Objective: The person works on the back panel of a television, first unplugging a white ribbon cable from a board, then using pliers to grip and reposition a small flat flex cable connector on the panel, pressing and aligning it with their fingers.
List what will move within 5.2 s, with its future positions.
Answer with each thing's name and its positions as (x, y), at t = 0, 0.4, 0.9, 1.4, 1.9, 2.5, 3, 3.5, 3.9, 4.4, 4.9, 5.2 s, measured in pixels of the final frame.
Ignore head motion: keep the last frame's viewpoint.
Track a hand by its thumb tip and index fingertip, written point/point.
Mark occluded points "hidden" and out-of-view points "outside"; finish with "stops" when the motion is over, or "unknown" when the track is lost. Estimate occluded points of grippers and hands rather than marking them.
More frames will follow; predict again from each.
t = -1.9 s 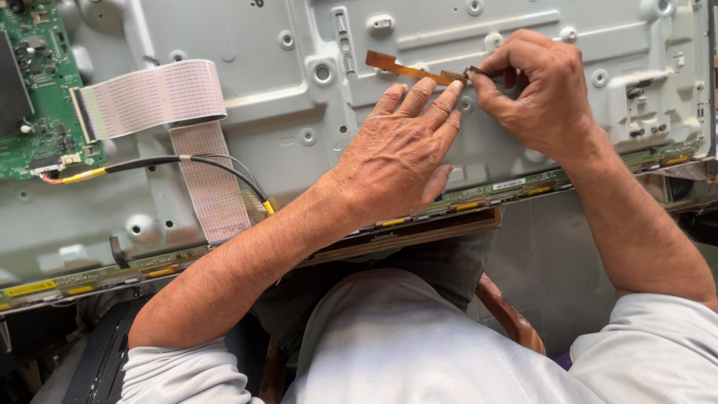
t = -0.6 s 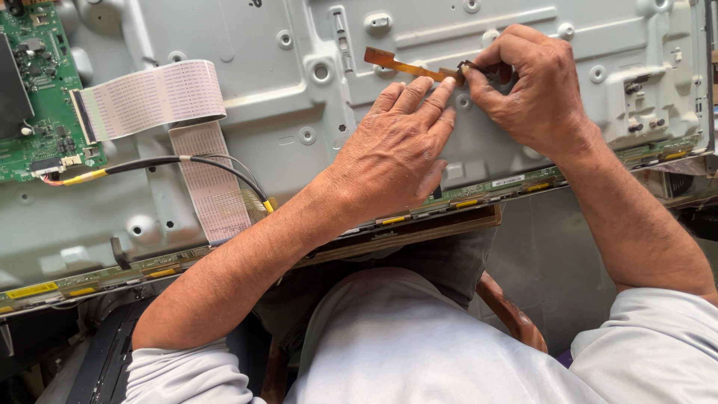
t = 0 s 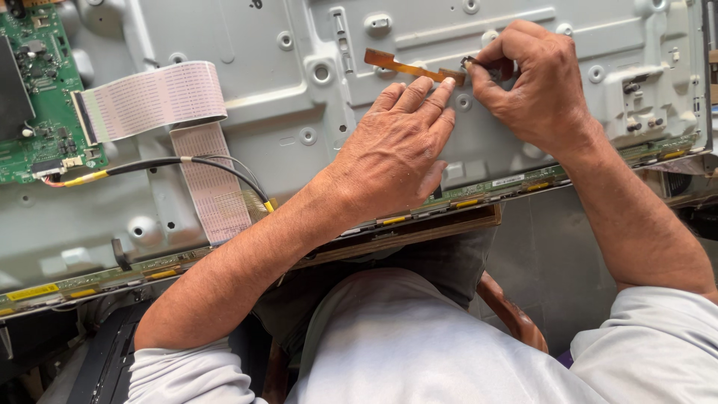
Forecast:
small metal hand tool: (481, 64) (479, 69) (478, 69) (477, 67) (475, 65) (476, 71) (476, 68) (469, 68) (465, 65) stops
right hand: (477, 69)/(487, 72) (473, 72)/(484, 74) (476, 74)/(483, 74) (471, 71)/(482, 74) (470, 69)/(480, 72) (471, 74)/(482, 75) (468, 69)/(479, 72) (463, 70)/(475, 72) (461, 65)/(470, 69) (455, 68)/(467, 70) stops

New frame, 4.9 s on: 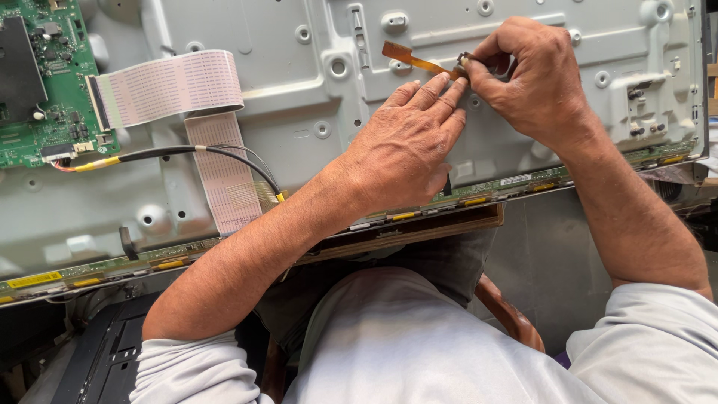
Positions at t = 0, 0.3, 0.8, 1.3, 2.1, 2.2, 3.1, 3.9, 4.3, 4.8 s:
small metal hand tool: (478, 62) (476, 61) (478, 59) (511, 39) (504, 68) (500, 65) (481, 71) stops
right hand: (472, 65)/(479, 68) (468, 65)/(478, 67) (472, 63)/(478, 61) (505, 44)/(512, 22) (503, 68)/(502, 66) (497, 68)/(494, 66) (470, 72)/(477, 71) stops

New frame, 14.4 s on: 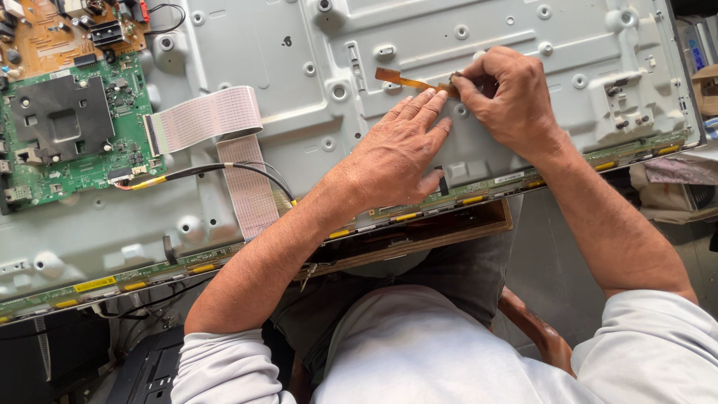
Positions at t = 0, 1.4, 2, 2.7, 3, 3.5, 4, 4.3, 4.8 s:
small metal hand tool: (466, 79) (471, 78) (470, 82) (473, 78) (473, 78) (476, 78) (478, 79) (476, 82) (487, 84)
right hand: (459, 81)/(465, 82) (464, 84)/(473, 83) (464, 83)/(471, 84) (468, 82)/(475, 84) (467, 81)/(475, 83) (469, 83)/(478, 86) (471, 82)/(479, 85) (469, 83)/(478, 86) (466, 88)/(468, 88)

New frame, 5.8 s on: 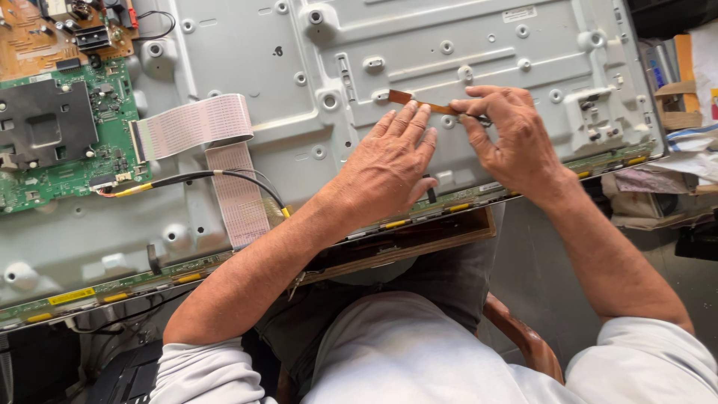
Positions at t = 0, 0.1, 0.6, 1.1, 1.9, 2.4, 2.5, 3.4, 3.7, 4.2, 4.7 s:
orange flat flex cable: (431, 107) (433, 109) (432, 111) (443, 112) (441, 113) (457, 117) (459, 118) (441, 113) (439, 114) (437, 114) (432, 110)
small metal hand tool: (480, 118) (483, 119) (484, 114) (478, 121) (473, 135) (489, 117) (483, 100) (441, 92) stops
left hand: (432, 183)/(429, 127) (435, 187)/(431, 130) (437, 187)/(433, 130) (444, 189)/(444, 136) (439, 171)/(430, 124) (447, 178)/(442, 127) (450, 181)/(445, 128) (434, 189)/(438, 140) (433, 186)/(433, 146) (424, 178)/(420, 152) (421, 172)/(408, 162)
right hand: (463, 121)/(466, 117) (466, 121)/(469, 117) (469, 116)/(470, 112) (463, 122)/(468, 120) (462, 140)/(464, 133) (475, 118)/(477, 117) (476, 99)/(480, 99) (435, 94)/(439, 95) stops

